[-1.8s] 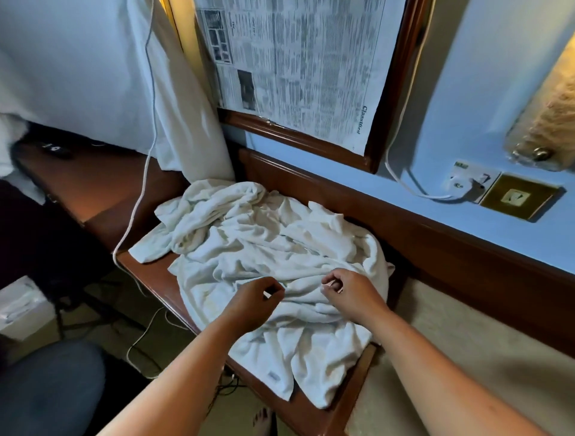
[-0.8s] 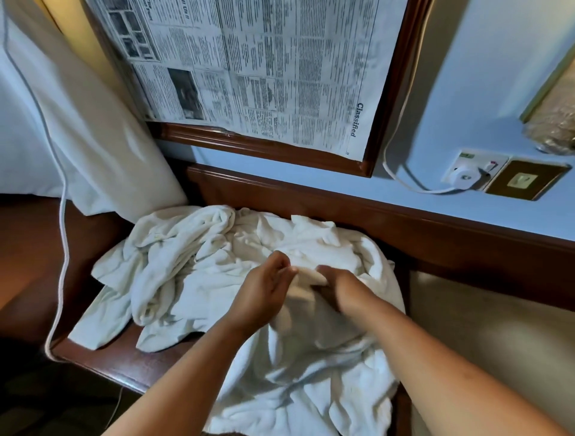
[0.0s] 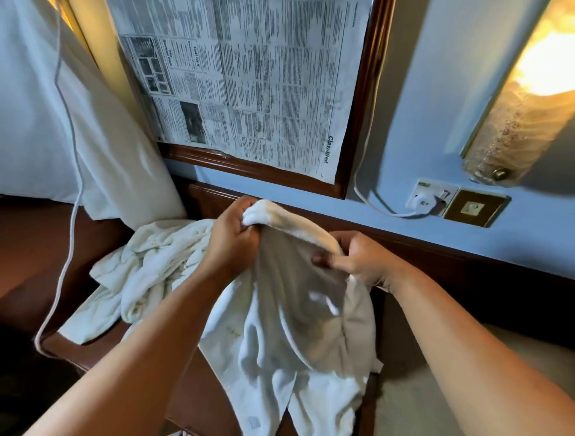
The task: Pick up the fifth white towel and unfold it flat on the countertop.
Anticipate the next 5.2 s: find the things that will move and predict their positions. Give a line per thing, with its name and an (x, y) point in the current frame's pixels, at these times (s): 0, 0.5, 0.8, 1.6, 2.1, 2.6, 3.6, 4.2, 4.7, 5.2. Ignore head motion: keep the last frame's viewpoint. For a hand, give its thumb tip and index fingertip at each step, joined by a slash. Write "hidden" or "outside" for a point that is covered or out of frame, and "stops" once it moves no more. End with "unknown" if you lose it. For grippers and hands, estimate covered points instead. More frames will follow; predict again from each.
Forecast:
white towel: (292, 319) (316, 254) (426, 143) outside hidden hidden outside outside outside outside
left hand: (252, 224)/(262, 221) (313, 99)/(298, 118) unknown
right hand: (310, 258)/(312, 254) (444, 76)/(419, 89) unknown

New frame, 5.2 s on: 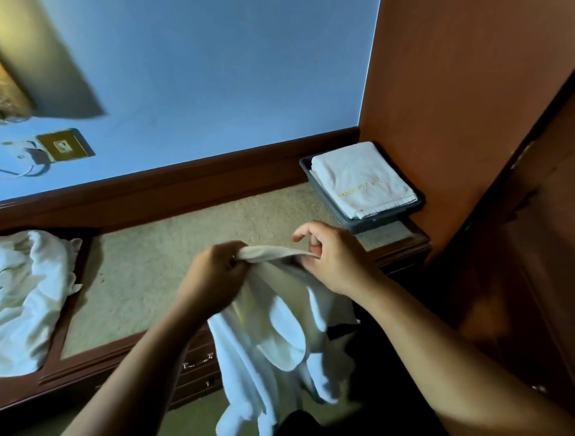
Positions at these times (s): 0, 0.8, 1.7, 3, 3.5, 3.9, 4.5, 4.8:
white towel: (274, 328) (235, 298) (195, 269) (197, 328) (284, 313) (267, 345) (248, 299) (272, 298)
left hand: (250, 258)/(253, 269) (212, 191)/(212, 217) (170, 181)/(170, 201) (199, 239)/(192, 236) (233, 309)/(219, 316) (271, 278)/(250, 278) (173, 218)/(179, 219) (200, 208)/(202, 209)
right hand: (289, 254)/(293, 245) (294, 322)/(296, 322) (280, 286)/(284, 281) (242, 232)/(246, 218) (318, 192)/(322, 214) (260, 299)/(262, 278) (304, 243)/(311, 251) (310, 251)/(320, 254)

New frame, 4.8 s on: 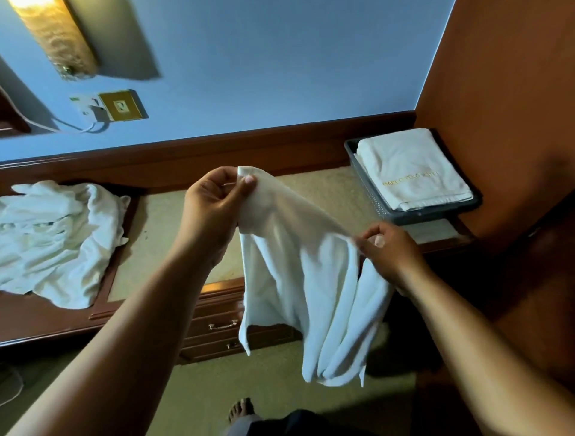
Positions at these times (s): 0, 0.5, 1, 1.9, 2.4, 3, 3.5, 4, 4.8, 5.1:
white towel: (310, 279) (333, 305) (287, 294) (141, 287) (129, 312) (223, 314) (270, 301) (265, 335) (265, 332) (281, 322)
left hand: (251, 179)/(252, 180) (317, 171)/(317, 182) (281, 192)/(292, 199) (162, 203)/(175, 203) (177, 255)/(177, 258) (239, 307)/(238, 310) (211, 341)/(207, 342) (171, 340)/(163, 360) (229, 312)/(225, 309) (212, 306)/(204, 295)
right hand: (353, 238)/(363, 242) (398, 214)/(399, 204) (295, 206)/(296, 189) (169, 207)/(181, 201) (157, 218)/(156, 210) (232, 252)/(230, 251) (325, 200)/(320, 197) (346, 231)/(342, 232) (285, 271)/(287, 274) (298, 264)/(301, 268)

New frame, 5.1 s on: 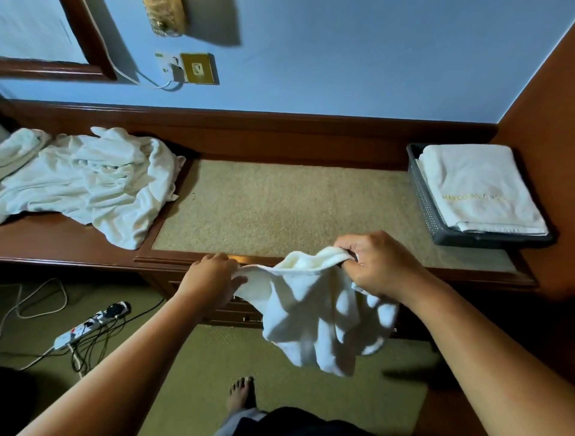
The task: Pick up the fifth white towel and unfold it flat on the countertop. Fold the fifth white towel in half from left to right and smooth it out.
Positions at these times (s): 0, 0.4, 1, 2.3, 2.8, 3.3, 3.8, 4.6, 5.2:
white towel: (314, 310) (336, 306) (332, 317) (316, 309) (289, 312) (274, 289) (294, 195) (290, 217) (299, 217)
left hand: (248, 277)/(242, 264) (319, 276)/(310, 267) (306, 284)/(304, 269) (269, 285)/(266, 292) (146, 291)/(147, 280) (150, 250)/(154, 255) (206, 124)/(204, 129) (290, 240)/(294, 224) (333, 241)/(329, 232)
right hand: (347, 258)/(350, 263) (348, 259)/(352, 262) (351, 258)/(352, 265) (335, 251)/(337, 258) (408, 279)/(400, 274) (396, 269)/(396, 261) (396, 139)/(391, 133) (363, 249)/(387, 242) (392, 256)/(397, 261)

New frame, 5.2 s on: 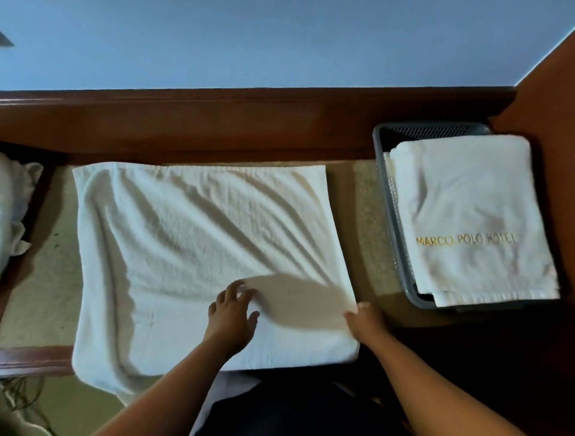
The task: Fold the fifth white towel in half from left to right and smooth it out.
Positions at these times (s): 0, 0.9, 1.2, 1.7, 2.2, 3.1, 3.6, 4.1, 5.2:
white towel: (211, 270) (221, 251) (223, 258) (215, 269) (181, 280) (123, 276) (113, 273) (185, 270) (223, 309)
left hand: (258, 311)/(255, 291) (262, 229)/(255, 215) (237, 259)/(231, 236) (123, 361)/(81, 356) (65, 345)/(60, 348) (18, 397)/(13, 399) outside (96, 417)/(94, 407) outside
right hand: (344, 314)/(351, 314) (334, 181)/(345, 180) (321, 214)/(329, 193) (208, 330)/(196, 310) (117, 355)/(119, 324) (55, 347)/(38, 335) (63, 340)/(46, 341) (164, 320)/(161, 319) (174, 411)/(203, 389)

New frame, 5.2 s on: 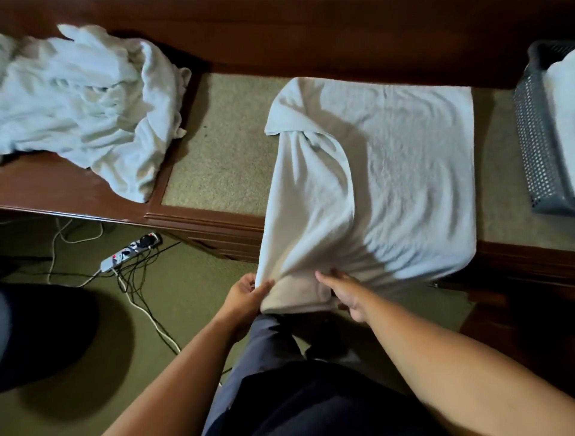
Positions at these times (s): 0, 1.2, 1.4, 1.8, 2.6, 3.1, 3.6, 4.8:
white towel: (368, 189) (368, 190) (370, 178) (364, 158) (359, 149) (362, 150) (366, 149) (378, 176)
left hand: (275, 282)/(265, 287) (272, 302)/(256, 280) (286, 282)/(273, 251) (270, 201)/(263, 191) (307, 103)/(300, 107) (300, 85)/(299, 96) (298, 148)/(286, 142) (329, 256)/(330, 220)
right hand: (313, 269)/(324, 268) (343, 308)/(347, 295) (335, 289)/(338, 264) (331, 202)/(349, 175) (348, 112)/(353, 112) (362, 94)/(364, 105) (334, 158)/(346, 163) (449, 246)/(479, 240)

